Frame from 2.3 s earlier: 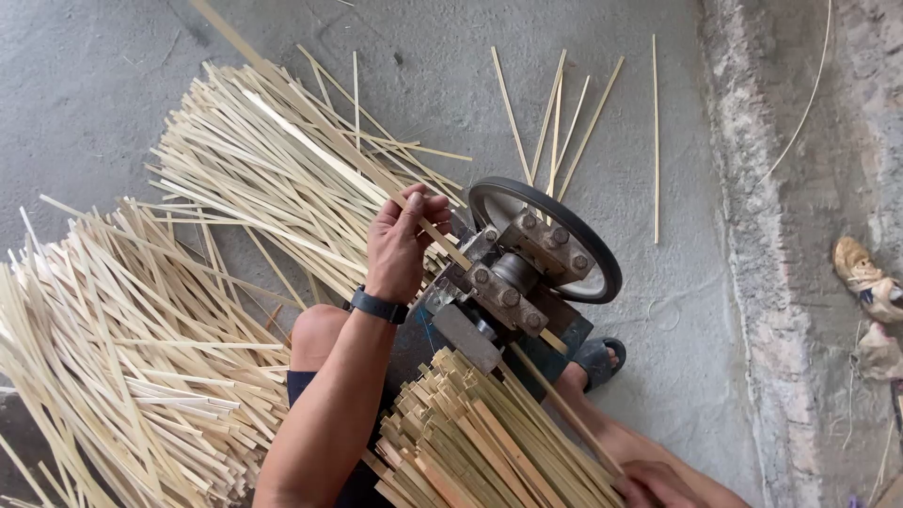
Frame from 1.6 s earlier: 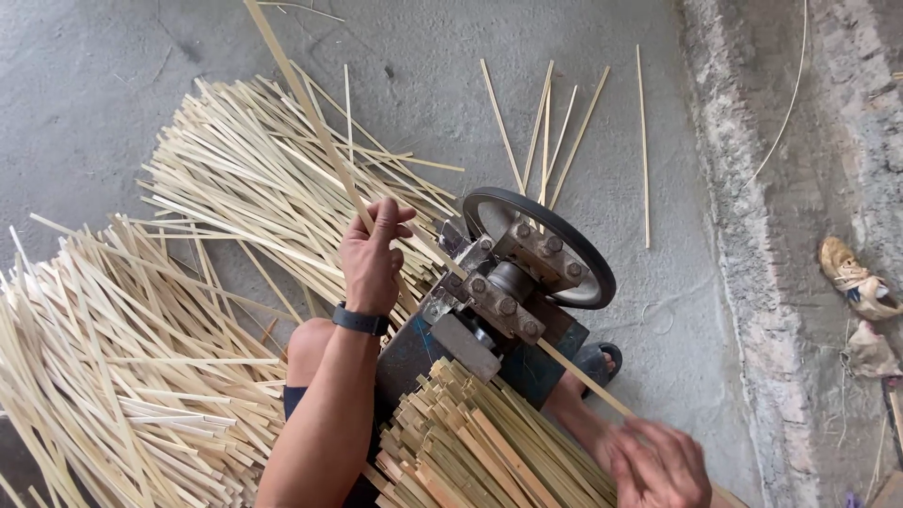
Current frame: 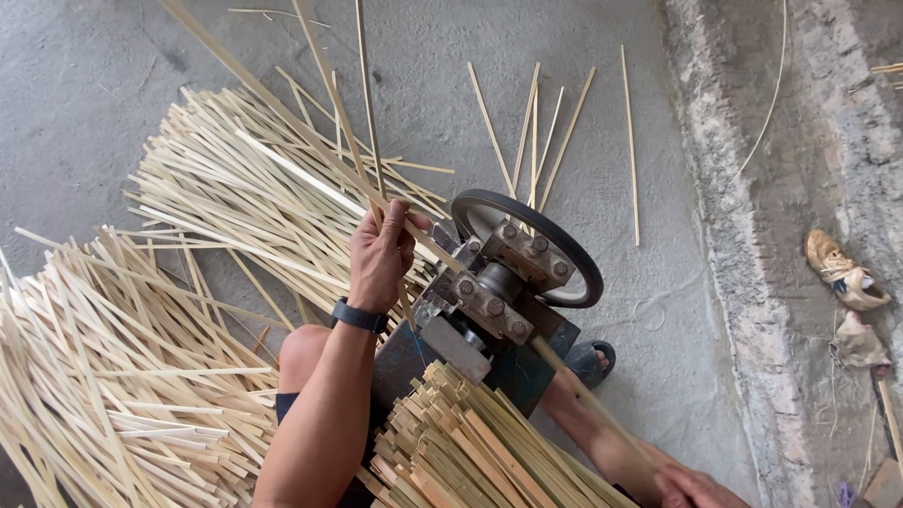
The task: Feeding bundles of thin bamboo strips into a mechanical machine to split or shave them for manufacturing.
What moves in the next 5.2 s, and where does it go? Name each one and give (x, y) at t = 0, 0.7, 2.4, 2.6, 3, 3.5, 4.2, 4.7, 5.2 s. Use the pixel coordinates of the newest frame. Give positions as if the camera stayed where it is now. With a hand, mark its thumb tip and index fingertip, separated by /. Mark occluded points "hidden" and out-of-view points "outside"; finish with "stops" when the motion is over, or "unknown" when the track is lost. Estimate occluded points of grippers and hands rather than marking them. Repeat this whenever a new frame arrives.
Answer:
bunch of shaved bamboo strips: (353, 148) (336, 139) (313, 147) (297, 147) (333, 147) (360, 150) (320, 143) (366, 145) (347, 144)
thin bamboo strip: hidden hidden hidden (583, 453) (621, 415) (464, 276) hidden hidden hidden
thin bamboo strip: hidden hidden hidden hidden hidden hidden (629, 412) (501, 298) (275, 101)
left hand: (392, 202)/(408, 215) (381, 196)/(395, 207) (360, 191)/(378, 196) (344, 193)/(365, 193) (379, 194)/(388, 204) (399, 201)/(411, 215) (362, 196)/(384, 205) (399, 198)/(409, 213) (371, 195)/(392, 208)

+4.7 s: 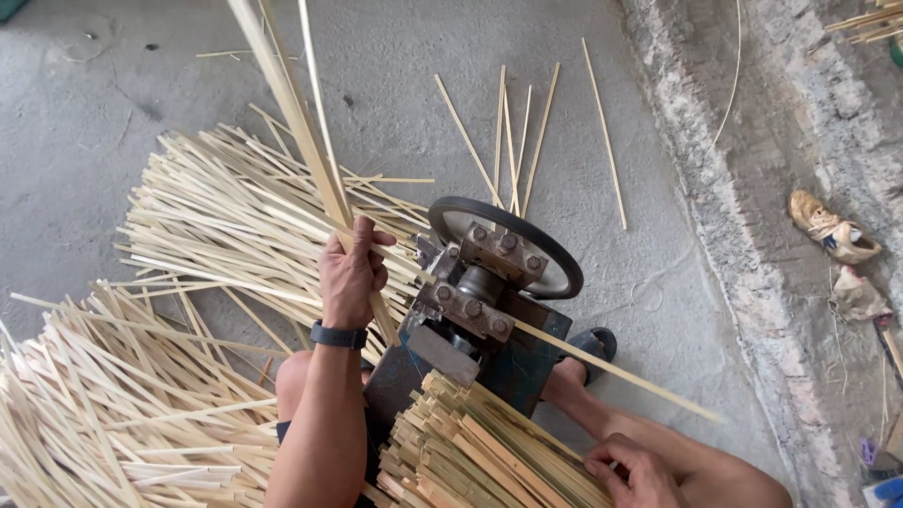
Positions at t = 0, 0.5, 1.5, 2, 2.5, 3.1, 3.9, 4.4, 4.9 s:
bunch of shaved bamboo strips: (317, 169) (299, 172) (325, 179) (260, 177) (297, 176) (307, 170) (227, 191) (311, 181) (297, 175)
thin bamboo strip: (473, 299) (220, 141) hidden hidden hidden hidden hidden hidden hidden
thin bamboo strip: hidden hidden hidden (621, 426) (605, 388) (287, 193) hidden hidden hidden
thin bamboo strip: hidden hidden hidden (642, 448) (662, 398) (712, 432) hidden hidden hidden
thin bamboo strip: hidden hidden hidden hidden hidden hidden (644, 407) (491, 314) (197, 148)
left hand: (357, 216)/(371, 229) (330, 217)/(354, 226) (366, 221)/(372, 228) (309, 217)/(326, 218) (366, 228)/(364, 222) (358, 218)/(370, 233) (282, 219)/(302, 228) (356, 218)/(366, 228) (329, 214)/(349, 218)
right hand: (587, 464)/(588, 457) (635, 443)/(632, 427) (604, 458)/(604, 451) (661, 454)/(653, 443) (602, 398)/(596, 374) (608, 424)/(602, 414) (645, 418)/(646, 403) (590, 451)/(592, 436) (638, 430)/(638, 412)

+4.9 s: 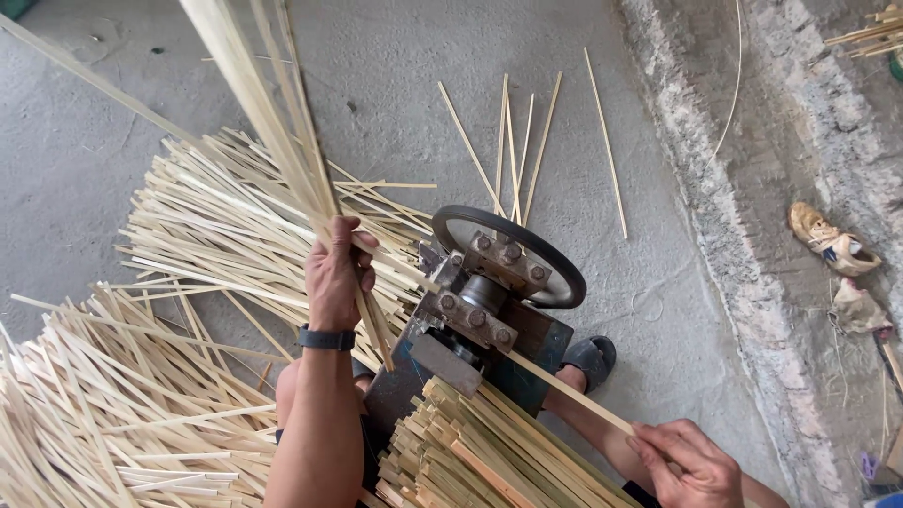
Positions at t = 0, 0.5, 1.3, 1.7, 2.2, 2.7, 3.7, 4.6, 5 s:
bunch of shaved bamboo strips: (308, 183) (307, 191) (301, 189) (264, 201) (320, 195) (260, 206) (305, 189) (316, 192) (324, 196)
thin bamboo strip: (628, 428) (598, 394) hidden hidden hidden hidden hidden hidden hidden
thin bamboo strip: hidden hidden (634, 426) (580, 379) (292, 195) hidden hidden hidden hidden
thin bamboo strip: hidden hidden hidden hidden (614, 431) (604, 392) hidden hidden hidden
thin bamboo strip: hidden hidden hidden hidden hidden hidden hidden (607, 396) (345, 213)
left hand: (338, 222)/(357, 226) (358, 226)/(359, 228) (333, 225)/(347, 228) (315, 222)/(322, 232) (360, 225)/(369, 236) (307, 222)/(323, 229) (342, 221)/(351, 224) (384, 242)/(367, 222) (375, 231)/(377, 225)
right hand: (640, 444)/(641, 426) (583, 421)/(586, 403) (623, 425)/(622, 413) (588, 425)/(590, 411) (636, 458)/(630, 444) (594, 409)/(587, 383) (615, 475)/(613, 462) (621, 441)/(620, 413) (620, 483)/(619, 475)

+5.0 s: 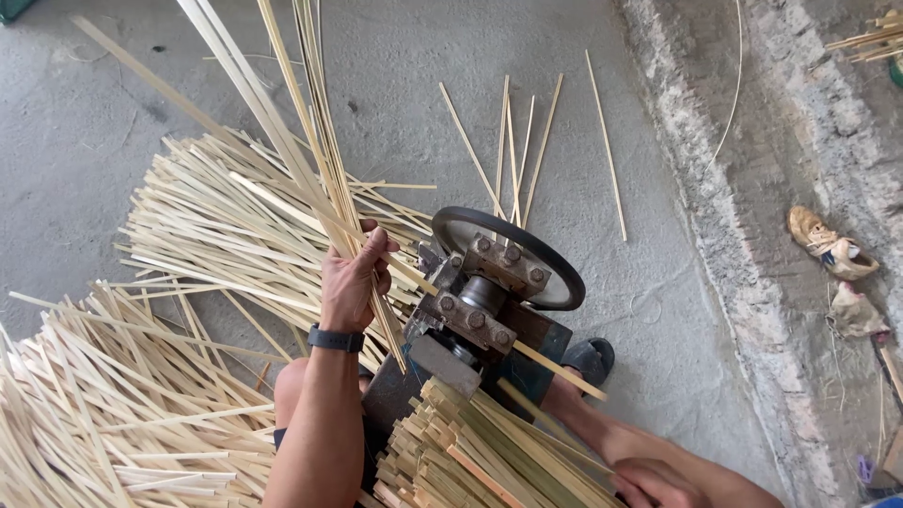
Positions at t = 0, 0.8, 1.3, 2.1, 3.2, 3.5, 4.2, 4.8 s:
bunch of shaved bamboo strips: (325, 198) (279, 205) (321, 194) (323, 193) (329, 196) (323, 190) (291, 198) (312, 192)
thin bamboo strip: (586, 452) (578, 379) (263, 162) hidden hidden hidden hidden hidden
thin bamboo strip: hidden hidden (636, 431) (371, 236) hidden hidden hidden hidden
thin bamboo strip: hidden hidden hidden (571, 451) (362, 229) (246, 158) hidden hidden
left hand: (375, 233)/(377, 227) (344, 231)/(332, 231) (369, 229)/(379, 233) (369, 228)/(372, 221) (371, 230)/(376, 225) (362, 227)/(368, 227) (349, 228)/(342, 223) (376, 241)/(363, 230)
right hand: (619, 486)/(618, 478) (607, 450)/(612, 435) (661, 461)/(656, 445) (603, 477)/(605, 475) (595, 484)/(594, 475) (604, 493)/(600, 492) (616, 476)/(619, 448) (671, 449)/(675, 440)

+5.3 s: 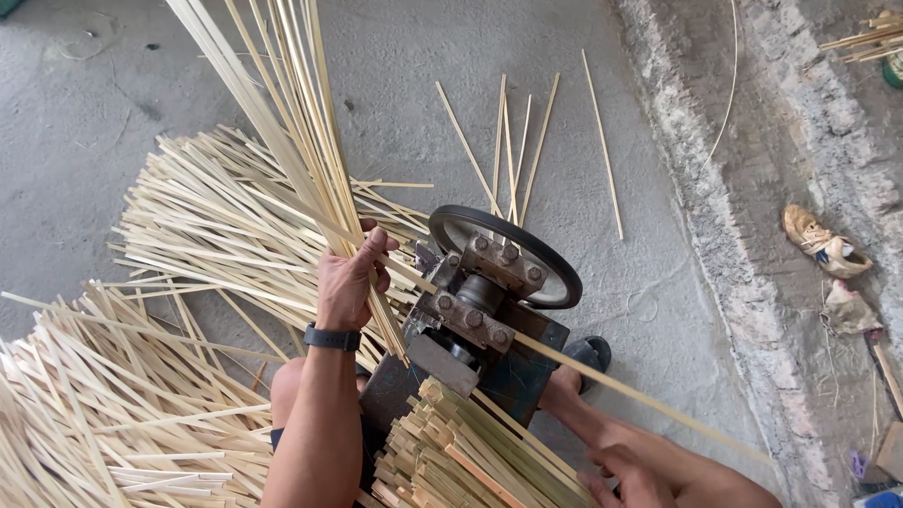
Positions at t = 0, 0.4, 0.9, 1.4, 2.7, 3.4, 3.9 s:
bunch of shaved bamboo strips: (322, 190) (319, 190) (261, 198) (328, 190) (322, 192) (291, 195) (323, 187)
thin bamboo strip: (529, 341) (270, 169) hidden hidden hidden hidden hidden
thin bamboo strip: hidden (628, 442) (592, 391) (269, 161) hidden hidden hidden
thin bamboo strip: hidden hidden hidden hidden (554, 468) (592, 455) (646, 418)
left hand: (376, 233)/(376, 225) (366, 229)/(373, 229) (314, 226)/(325, 234) (371, 230)/(375, 223) (379, 237)/(369, 221) (340, 222)/(347, 221) (383, 236)/(373, 224)
right hand: (593, 468)/(593, 449) (660, 465)/(662, 457) (605, 434)/(607, 422) (660, 472)/(660, 462) (548, 431)/(530, 420) (655, 489)/(661, 478) (622, 414)/(621, 394)

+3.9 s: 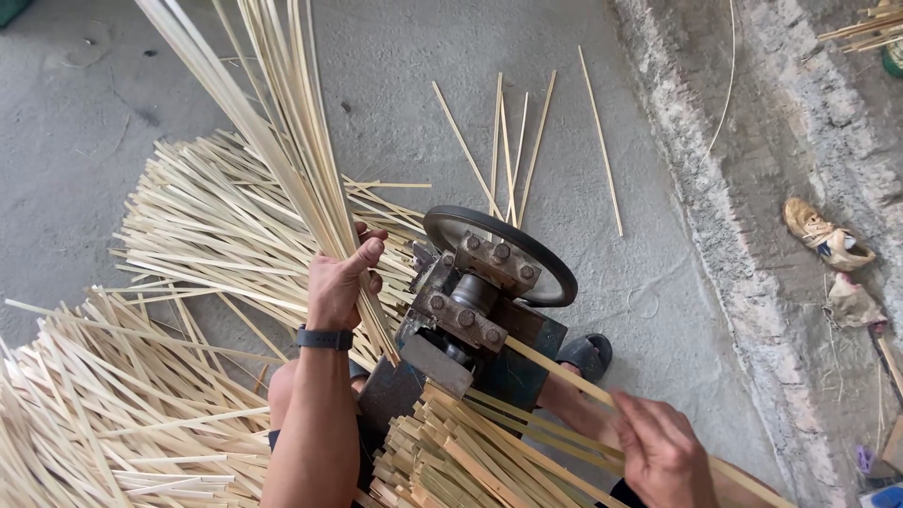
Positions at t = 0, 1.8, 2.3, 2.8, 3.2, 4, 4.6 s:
bunch of shaved bamboo strips: (313, 190) (303, 189) (299, 193) (301, 192) (318, 188) (270, 189) (272, 187)
thin bamboo strip: hidden hidden hidden (527, 342) (255, 157) hidden hidden
thin bamboo strip: hidden hidden hidden hidden (664, 432) (471, 300) (238, 167)
left hand: (375, 238)/(365, 226) (361, 233)/(355, 220) (356, 235)/(348, 224) (362, 238)/(363, 231) (361, 227)/(369, 230) (340, 225)/(339, 220) (324, 220)/(334, 220)

